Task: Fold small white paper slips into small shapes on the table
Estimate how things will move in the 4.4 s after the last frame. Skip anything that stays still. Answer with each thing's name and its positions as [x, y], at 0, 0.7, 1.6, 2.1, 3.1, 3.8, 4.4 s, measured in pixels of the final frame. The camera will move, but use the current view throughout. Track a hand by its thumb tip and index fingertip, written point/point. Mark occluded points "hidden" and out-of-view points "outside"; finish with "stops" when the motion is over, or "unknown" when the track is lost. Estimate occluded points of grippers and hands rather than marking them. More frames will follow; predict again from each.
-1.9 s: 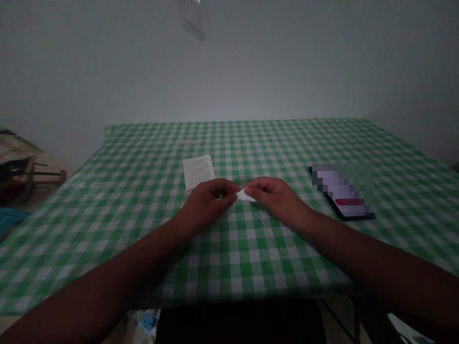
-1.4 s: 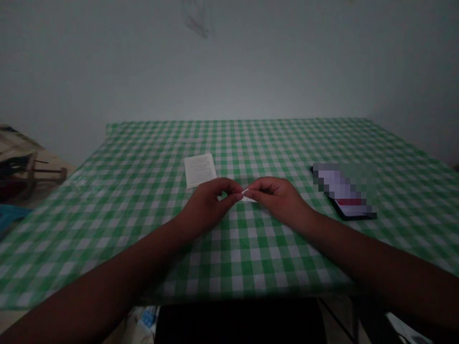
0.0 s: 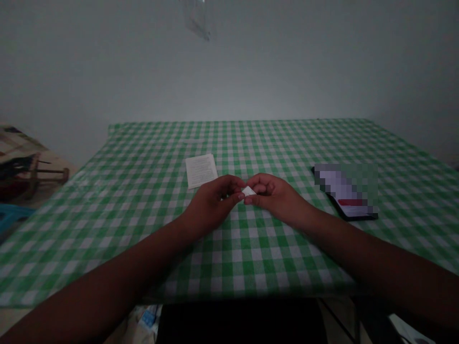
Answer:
small folded white paper slip: [248, 192] [237, 183] [244, 191] [246, 200] [249, 202] [248, 205] [247, 197]
left hand: [244, 194]/[245, 189] [232, 184]/[228, 183] [238, 193]/[234, 196] [243, 203]/[242, 205] [242, 204]/[245, 203] [246, 208]/[238, 212] [238, 196]/[223, 202]
right hand: [245, 200]/[247, 188] [252, 197]/[248, 183] [255, 193]/[255, 193] [251, 204]/[255, 205] [252, 203]/[250, 207] [252, 210]/[257, 216] [257, 201]/[259, 205]

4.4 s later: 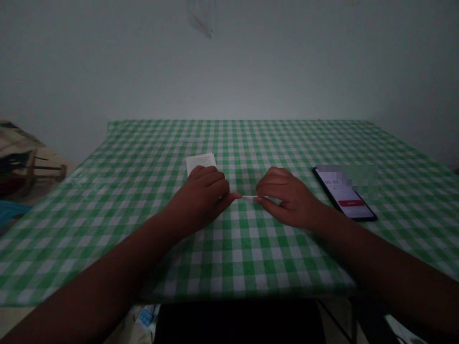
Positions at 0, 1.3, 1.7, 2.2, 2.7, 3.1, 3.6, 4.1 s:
small folded white paper slip: [248, 197] [241, 193] [245, 199] [247, 205] [246, 207] [245, 200] [245, 196] [247, 195]
left hand: [239, 196]/[224, 202] [243, 204]/[244, 188] [246, 212]/[247, 190] [251, 220]/[252, 196] [249, 222]/[251, 200] [246, 215]/[243, 193] [249, 204]/[242, 188] [245, 200]/[242, 197]
right hand: [258, 201]/[260, 205] [247, 201]/[241, 204] [255, 199]/[245, 193] [253, 206]/[249, 206] [254, 215]/[250, 207] [253, 213]/[252, 197] [251, 203]/[255, 197] [253, 199]/[253, 196]

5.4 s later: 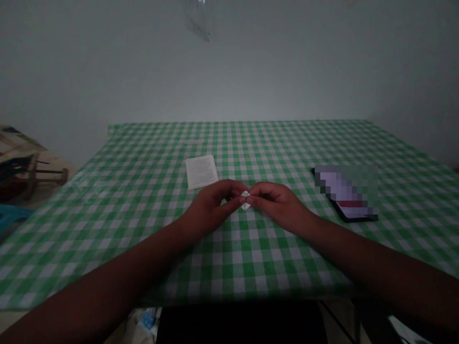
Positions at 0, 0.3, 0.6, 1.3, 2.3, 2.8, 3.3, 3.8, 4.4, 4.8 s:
left hand: [247, 200]/[248, 193] [247, 198]/[247, 200] [247, 196]/[245, 199] [243, 197]/[241, 185] [245, 198]/[250, 199] [247, 203]/[248, 200] [243, 203]/[242, 191] [243, 198]/[241, 195] [243, 199]/[240, 194] [247, 201]/[245, 194]
right hand: [247, 198]/[248, 203] [246, 201]/[251, 207] [244, 201]/[251, 208] [246, 196]/[253, 205] [246, 206]/[253, 211] [247, 209]/[249, 213] [253, 202]/[249, 212] [251, 196]/[250, 205] [250, 202]/[250, 206] [249, 196]/[250, 200]

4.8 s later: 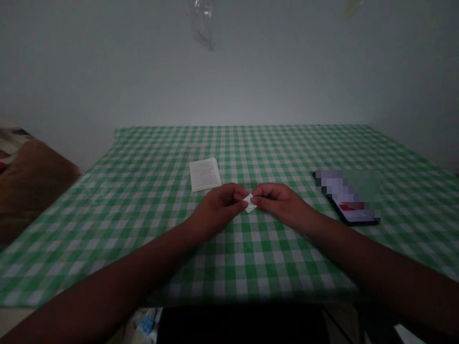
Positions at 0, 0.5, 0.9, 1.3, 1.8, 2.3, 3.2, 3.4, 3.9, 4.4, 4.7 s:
small folded white paper slip: [250, 203] [252, 211] [250, 206] [250, 199] [249, 198] [248, 203] [250, 198] [247, 189] [248, 188] [249, 194] [249, 195]
left hand: [249, 205]/[248, 198] [250, 209]/[247, 209] [248, 205]/[246, 205] [248, 202]/[247, 199] [250, 209]/[246, 199] [252, 214]/[250, 206] [246, 197]/[243, 203] [237, 184]/[236, 189] [239, 184]/[234, 186] [249, 198]/[242, 193] [249, 198]/[243, 196]
right hand: [252, 200]/[252, 204] [249, 204]/[252, 208] [250, 201]/[249, 205] [251, 208]/[254, 199] [250, 203]/[252, 195] [254, 203]/[249, 198] [254, 195]/[257, 199] [257, 189]/[261, 193] [263, 183]/[265, 188] [252, 201]/[258, 192] [250, 198]/[260, 192]

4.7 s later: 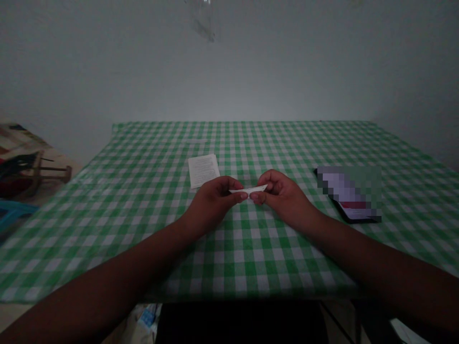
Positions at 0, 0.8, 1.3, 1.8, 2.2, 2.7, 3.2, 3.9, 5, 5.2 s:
small folded white paper slip: [249, 191] [247, 195] [248, 191] [249, 199] [248, 199] [249, 203] [250, 192] [250, 201] [248, 195] [252, 192]
left hand: [248, 195]/[242, 193] [247, 203]/[244, 195] [239, 196]/[238, 187] [241, 201]/[245, 202] [246, 203]/[246, 202] [247, 203]/[247, 204] [235, 194]/[237, 192] [244, 203]/[242, 206] [232, 193]/[232, 196] [227, 190]/[228, 192]
right hand: [249, 195]/[260, 189] [251, 201]/[259, 187] [256, 194]/[261, 185] [255, 195]/[254, 183] [253, 202]/[251, 205] [254, 204]/[252, 208] [260, 195]/[257, 197] [252, 205]/[252, 211] [259, 200]/[252, 202] [260, 198]/[256, 197]

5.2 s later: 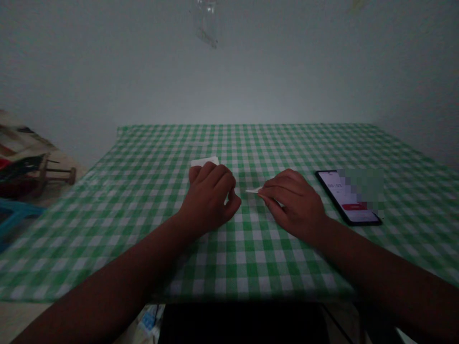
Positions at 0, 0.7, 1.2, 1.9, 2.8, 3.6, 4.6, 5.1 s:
left hand: [231, 189]/[232, 191] [243, 198]/[240, 201] [249, 199]/[251, 197] [248, 197]/[250, 202] [250, 199]/[248, 202] [244, 195]/[246, 194] [246, 193]/[244, 197] [252, 193]/[249, 191]
right hand: [264, 197]/[259, 196] [259, 200]/[254, 198] [258, 199]/[256, 199] [257, 196]/[258, 200] [258, 198]/[257, 200] [270, 194]/[260, 184] [282, 178]/[280, 182] [259, 197]/[252, 187]

